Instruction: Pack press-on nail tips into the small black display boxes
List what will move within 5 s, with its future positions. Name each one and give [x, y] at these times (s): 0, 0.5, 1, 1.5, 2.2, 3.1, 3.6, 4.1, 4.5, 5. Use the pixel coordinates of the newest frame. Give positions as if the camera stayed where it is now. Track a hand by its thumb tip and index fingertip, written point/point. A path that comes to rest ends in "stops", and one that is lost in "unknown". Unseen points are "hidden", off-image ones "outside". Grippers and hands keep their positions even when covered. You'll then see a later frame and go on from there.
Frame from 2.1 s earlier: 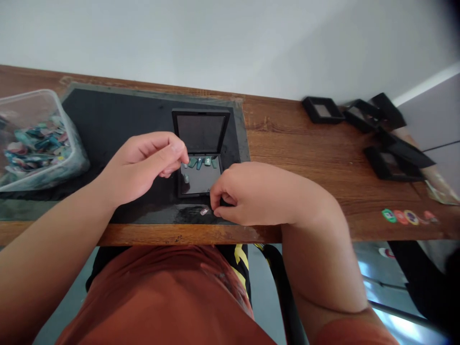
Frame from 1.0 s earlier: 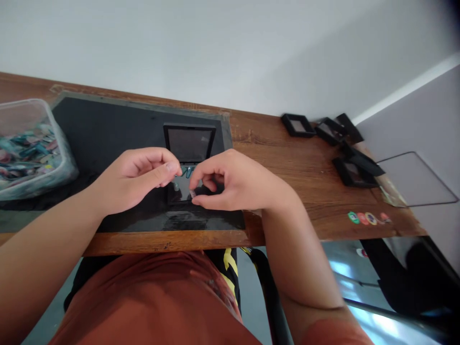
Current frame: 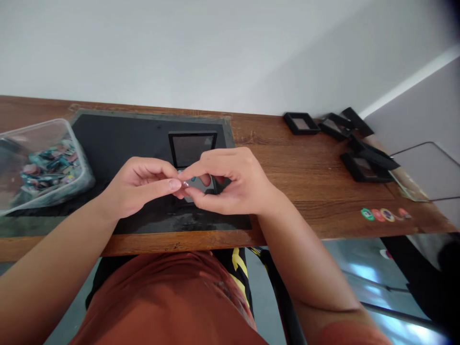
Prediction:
pink jeweled nail tip: [185, 184] [183, 188] [181, 193] [180, 196] [180, 195] [182, 191] [183, 192] [182, 191] [181, 190] [182, 194]
left hand: [186, 185]/[183, 190] [180, 193]/[188, 192] [181, 200]/[190, 197] [180, 208]/[190, 199] [181, 208]/[187, 202] [183, 204]/[181, 203] [183, 205]/[181, 204] [183, 198]/[173, 201] [184, 201]/[176, 203] [185, 207]/[178, 206]
right hand: [191, 187]/[180, 184] [189, 188]/[182, 191] [192, 192]/[179, 197] [188, 193]/[173, 195] [190, 189]/[179, 195] [194, 184]/[183, 195] [194, 184]/[183, 193] [193, 192]/[179, 196] stops

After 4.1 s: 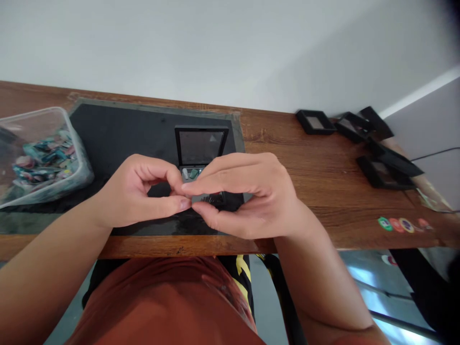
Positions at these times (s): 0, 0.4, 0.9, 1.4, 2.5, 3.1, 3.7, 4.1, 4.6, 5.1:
pink jeweled nail tip: [191, 196] [190, 195] [192, 199] [195, 182] [191, 192] [190, 189] stops
left hand: [189, 201]/[178, 204] [190, 205]/[181, 206] [192, 211]/[184, 210] [187, 211]/[192, 194] [145, 130]/[154, 154] [159, 165]/[156, 175] [54, 171]/[46, 163] [69, 177]/[67, 172] [18, 157]/[21, 162] [172, 140]/[167, 146]
right hand: [202, 197]/[187, 201] [203, 193]/[187, 201] [201, 199]/[188, 203] [202, 189]/[190, 184] [199, 196]/[188, 192] [200, 195]/[190, 191] [198, 180]/[196, 171] [199, 174]/[198, 171] [199, 174]/[198, 172] [197, 164]/[195, 160]

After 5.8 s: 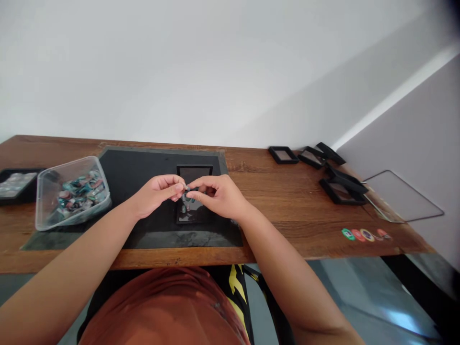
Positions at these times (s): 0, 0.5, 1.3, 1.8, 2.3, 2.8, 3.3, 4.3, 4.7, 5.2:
orange and teal nail tip: [185, 189] [189, 187] [198, 210] [197, 210] [194, 211] hidden hidden hidden [194, 213] [194, 212]
pale pink glossy nail tip: hidden hidden [186, 187] [188, 187] [192, 194] [187, 210] stops
left hand: [187, 185]/[183, 192] [187, 188]/[185, 192] [186, 187]/[185, 188] [188, 189]/[188, 189] [191, 195]/[186, 195] [191, 203]/[188, 201] [188, 215]/[184, 215] [191, 215]/[193, 212] [189, 215]/[185, 214] [178, 206]/[172, 210]
right hand: [187, 196]/[187, 191] [191, 191]/[191, 194] [202, 208]/[202, 213] [208, 205]/[199, 210] [209, 208]/[199, 213] [204, 207]/[197, 207] [199, 208]/[191, 210] [203, 209]/[205, 212] [205, 208]/[193, 210] [204, 209]/[196, 211]

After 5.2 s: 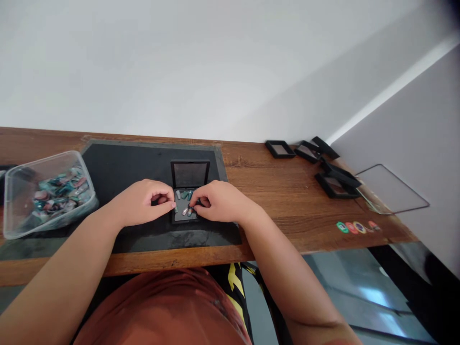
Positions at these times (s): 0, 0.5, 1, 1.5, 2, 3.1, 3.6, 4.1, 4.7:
left hand: [172, 204]/[166, 209] [175, 212]/[169, 208] [178, 213]/[172, 208] [181, 214]/[178, 205] [184, 214]/[183, 210] [185, 203]/[180, 207] [180, 203]/[176, 209] [186, 198]/[176, 207] [187, 198]/[181, 203]
right hand: [200, 207]/[192, 210] [206, 209]/[203, 210] [201, 205]/[209, 211] [204, 212]/[204, 210] [204, 211]/[197, 211] [203, 210]/[200, 210] [204, 209]/[201, 210] [204, 209]/[200, 207] [207, 208]/[204, 208]

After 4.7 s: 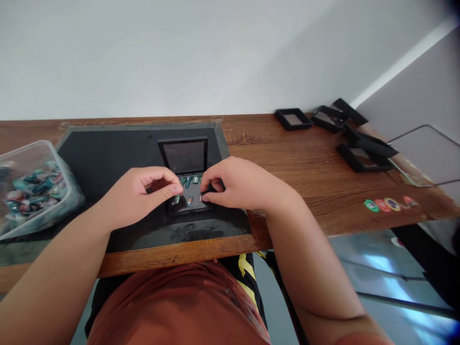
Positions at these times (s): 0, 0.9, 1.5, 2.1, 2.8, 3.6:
pink jeweled nail tip: [201, 198] [201, 195] [200, 196] [194, 199] stops
left hand: [182, 187]/[176, 192] [188, 194]/[181, 200] [180, 204]/[174, 195] [174, 205]/[175, 198] [175, 203]/[177, 198] [175, 206]/[176, 202]

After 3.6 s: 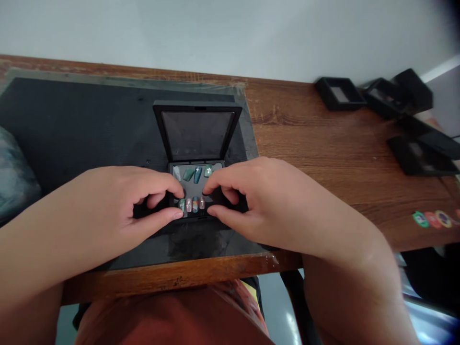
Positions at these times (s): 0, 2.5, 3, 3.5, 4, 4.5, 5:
dark glittery nail tip: hidden hidden [181, 181] [185, 190] [189, 192] [190, 194] [191, 188]
right hand: [217, 203]/[212, 200] [211, 180]/[210, 177] [193, 198]/[200, 190] [193, 205]/[194, 200] [199, 201]/[195, 197] [202, 203]/[198, 194] [205, 202]/[196, 192]

